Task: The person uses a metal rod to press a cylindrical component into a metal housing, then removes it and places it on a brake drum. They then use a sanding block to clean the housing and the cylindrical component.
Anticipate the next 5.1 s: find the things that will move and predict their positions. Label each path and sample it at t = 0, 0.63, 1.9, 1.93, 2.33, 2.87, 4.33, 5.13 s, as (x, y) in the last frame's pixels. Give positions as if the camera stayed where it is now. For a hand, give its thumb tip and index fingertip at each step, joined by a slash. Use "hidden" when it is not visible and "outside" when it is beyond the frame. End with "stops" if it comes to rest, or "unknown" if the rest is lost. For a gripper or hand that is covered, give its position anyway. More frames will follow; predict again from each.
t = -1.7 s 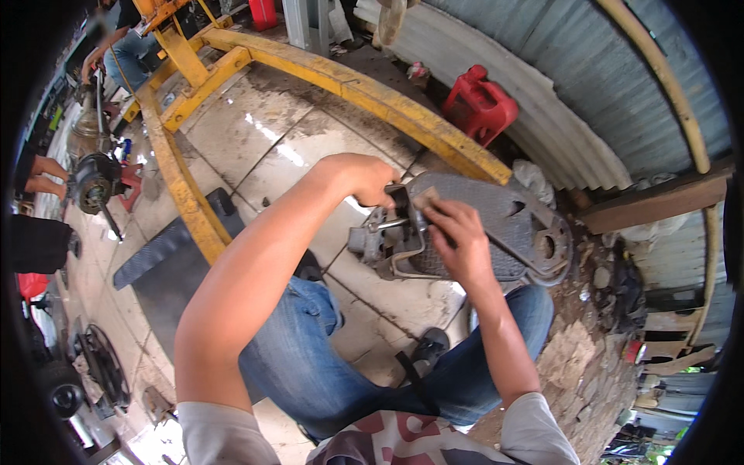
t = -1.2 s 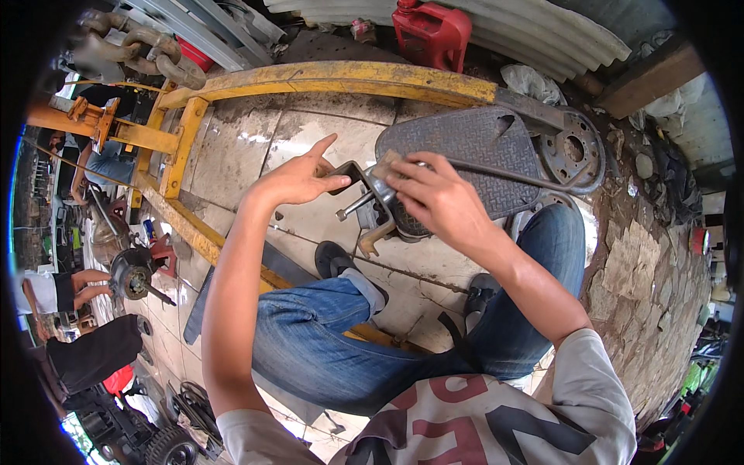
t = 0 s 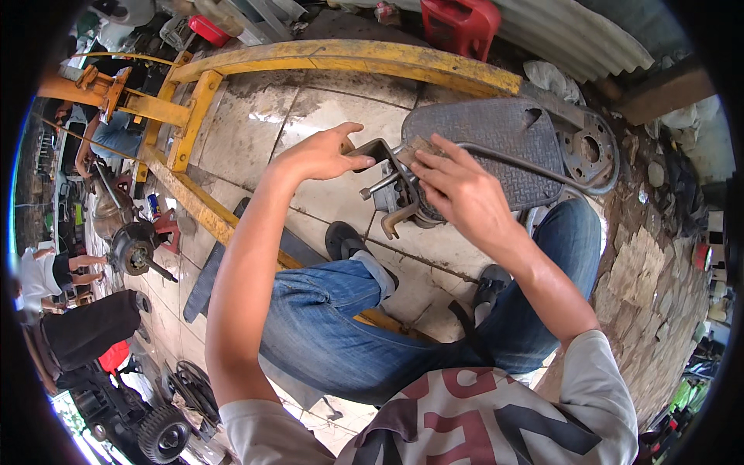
bent metal lever with cylindrical housing and bracket: (402, 170) (405, 163) (419, 161) (418, 160) (427, 151) (416, 154) (409, 195) (343, 224)
brown piece of sandpaper: (415, 151) (424, 142) (435, 136) (436, 136) (457, 120) (480, 118) (545, 197) (581, 103)
dark plastic stool: (488, 153) (488, 153) (488, 153) (488, 153) (488, 153) (488, 153) (488, 153) (499, 129)
left hand: (372, 162)/(357, 127) (371, 159)/(354, 125) (411, 143)/(415, 129) (413, 143)/(416, 130) (401, 130)/(400, 103) (391, 139)/(392, 122) (474, 126)/(458, 115) (132, 169)/(212, 204)
right hand: (436, 179)/(425, 158) (440, 176)/(432, 156) (460, 156)/(451, 120) (462, 154)/(450, 122) (475, 135)/(458, 120) (490, 120)/(478, 104) (565, 205)/(564, 160) (586, 106)/(582, 98)

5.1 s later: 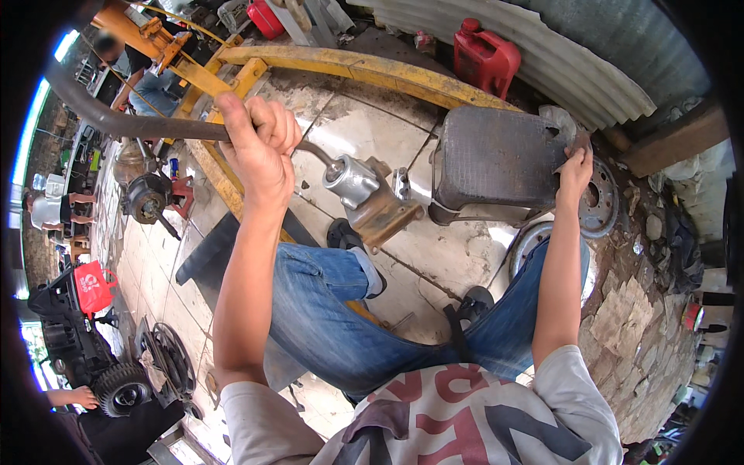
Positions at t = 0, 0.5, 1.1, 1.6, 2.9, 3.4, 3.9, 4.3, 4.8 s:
bent metal lever with cylindrical housing and bracket: (349, 180) (327, 182) (431, 136) (450, 132) (339, 144) (352, 148) (349, 163) (346, 167) (361, 161)
brown piece of sandpaper: (578, 144) (557, 146) (522, 190) (549, 156) (403, 151) (416, 151) (422, 185) (414, 182) (420, 171)
dark plastic stool: (500, 159) (482, 163) (474, 191) (409, 194) stops
left hand: (215, 93)/(256, 144) (213, 91)/(266, 141) outside/(400, 31) outside/(416, 55) (255, 80)/(271, 137) (256, 55)/(269, 89) (263, 36)/(287, 81) (266, 45)/(294, 78) (279, 39)/(303, 70)
right hand: (582, 147)/(580, 140) (561, 148)/(561, 142) (530, 188)/(523, 183) (552, 163)/(547, 159) (420, 175)/(412, 153) (429, 179)/(414, 160) (435, 207)/(418, 188) (429, 205)/(412, 187) (432, 202)/(418, 184)

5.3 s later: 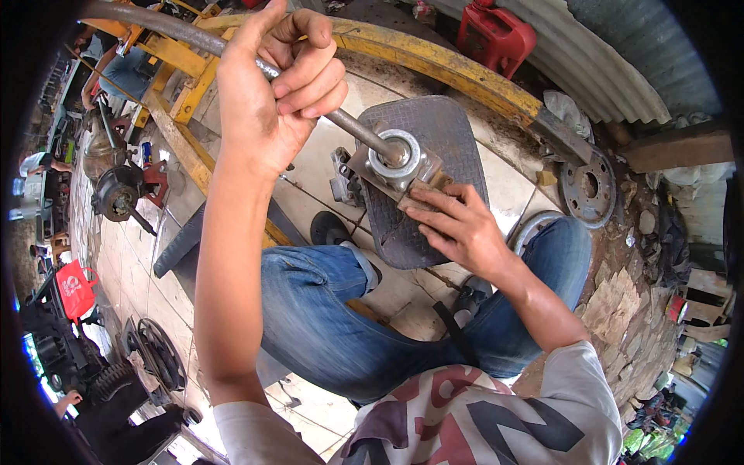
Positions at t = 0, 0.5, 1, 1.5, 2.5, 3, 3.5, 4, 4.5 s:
bent metal lever with cylindrical housing and bracket: (394, 159) (407, 152) (413, 152) (412, 153) (412, 154) (407, 154) (396, 162) (401, 156) (383, 146)
brown piece of sandpaper: (418, 196) (439, 168) (426, 185) (438, 165) (425, 184) (422, 190) (476, 150) (422, 92) hidden
dark plastic stool: (421, 180) (421, 180) (421, 180) (421, 180) (421, 180) (421, 180) (421, 180) (421, 180) (418, 202)
left hand: outside/(309, 37) (275, 1)/(313, 36) outside/(318, 32) outside/(311, 34) outside/(316, 28) outside/(313, 28) outside/(339, 20) outside/(296, 22) (170, 10)/(186, 74)
right hand: (435, 220)/(420, 198) (443, 210)/(432, 186) (439, 220)/(425, 196) (440, 209)/(431, 184) (441, 220)/(427, 195) (436, 222)/(422, 200) (474, 160)/(474, 142) (414, 102)/(408, 87) (367, 117)/(357, 119)

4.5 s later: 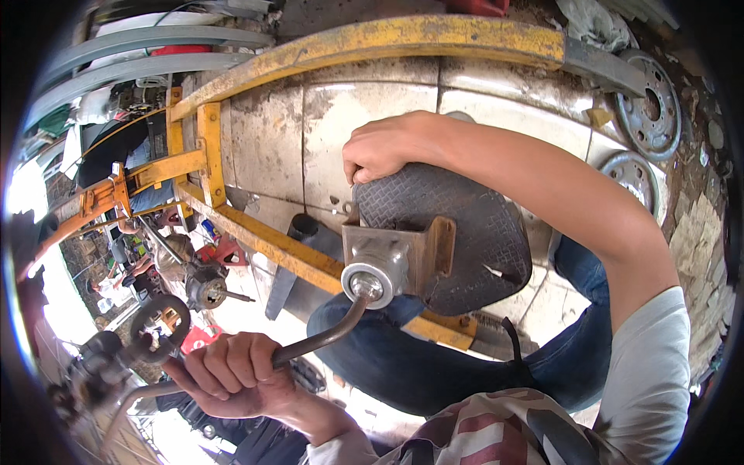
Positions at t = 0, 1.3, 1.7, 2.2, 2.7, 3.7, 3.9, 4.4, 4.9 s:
bent metal lever with cylindrical housing and bracket: (371, 277) (426, 234) (414, 277) (375, 299) (397, 270) (424, 181) (446, 174) (502, 142) (660, 28)
brown piece of sandpaper: hidden (447, 139) (447, 225) (502, 223) (655, 99) hidden hidden (596, 143) (602, 197)
dark plastic stool: (451, 238) (513, 282) stops
round metal brake backing plate: (628, 185) (628, 185) (628, 185) (628, 185) (628, 185) (628, 185) (628, 185) (628, 185) (617, 205)
left hand: (156, 355)/(214, 392) (303, 297)/(354, 327) (305, 293)/(353, 320) (294, 309)/(346, 328) (238, 324)/(304, 350) (274, 247)/(332, 280) (293, 235)/(354, 272) (270, 155)/(368, 221) unknown
right hand: (361, 177)/(355, 176) (451, 153)/(443, 136) (452, 236)/(438, 211) (509, 241)/(497, 202) (667, 96)/(651, 92) (591, 190)/(592, 192) (593, 188)/(590, 187) (594, 156)/(592, 147) (595, 196)/(599, 193)

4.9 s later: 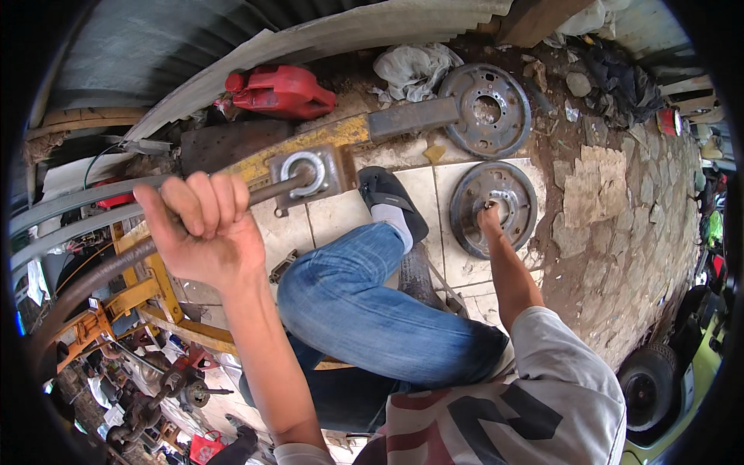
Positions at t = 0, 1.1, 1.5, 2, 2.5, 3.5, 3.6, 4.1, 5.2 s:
bent metal lever with cylindrical housing and bracket: (303, 174) (178, 367) (201, 439) (248, 399) (257, 345) (269, 316) (281, 313) (336, 262) (316, 287)
brown piece of sandpaper: (486, 206) hidden hidden hidden hidden (336, 214) (332, 190) (330, 218) (343, 234)
round metal brake backing plate: (494, 209) (582, 179) (594, 143) (327, 246) (350, 224) (352, 216) stops
right hand: (479, 208)/(483, 203) (609, 144)/(583, 130) (618, 34)/outside (337, 199)/(333, 213) (342, 222)/(353, 219) (342, 217)/(345, 216) (345, 195)/(347, 195) (332, 236)/(324, 212) (341, 248)/(353, 226)

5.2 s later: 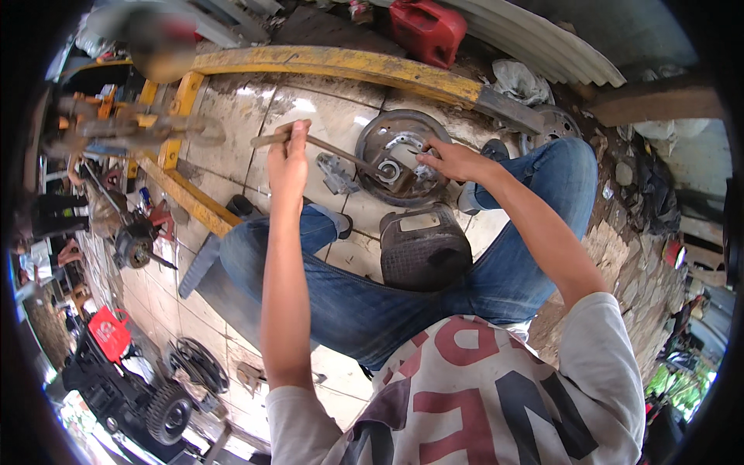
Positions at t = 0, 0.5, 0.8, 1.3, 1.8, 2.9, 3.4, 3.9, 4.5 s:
bent metal lever with cylindrical housing and bracket: (387, 173) (380, 184) (368, 154) (396, 173) (406, 174) (628, 117) (661, 269) (701, 255) (436, 141)
brown piece of sandpaper: (421, 152) hidden hidden hidden hidden (670, 69) (625, 223) (628, 190) (370, 171)
left hand: (298, 122)/(306, 124) (343, 133)/(342, 136) (365, 144)/(355, 139) (383, 161)/(371, 155) (359, 144)/(362, 155) unknown
right hand: (418, 159)/(428, 153) (377, 132)/(381, 138) (383, 153)/(384, 149) (390, 165)/(392, 168) (385, 174)/(384, 180) (655, 71)/(668, 80) (610, 249)/(625, 232) (618, 217)/(634, 198) (375, 191)/(370, 167)

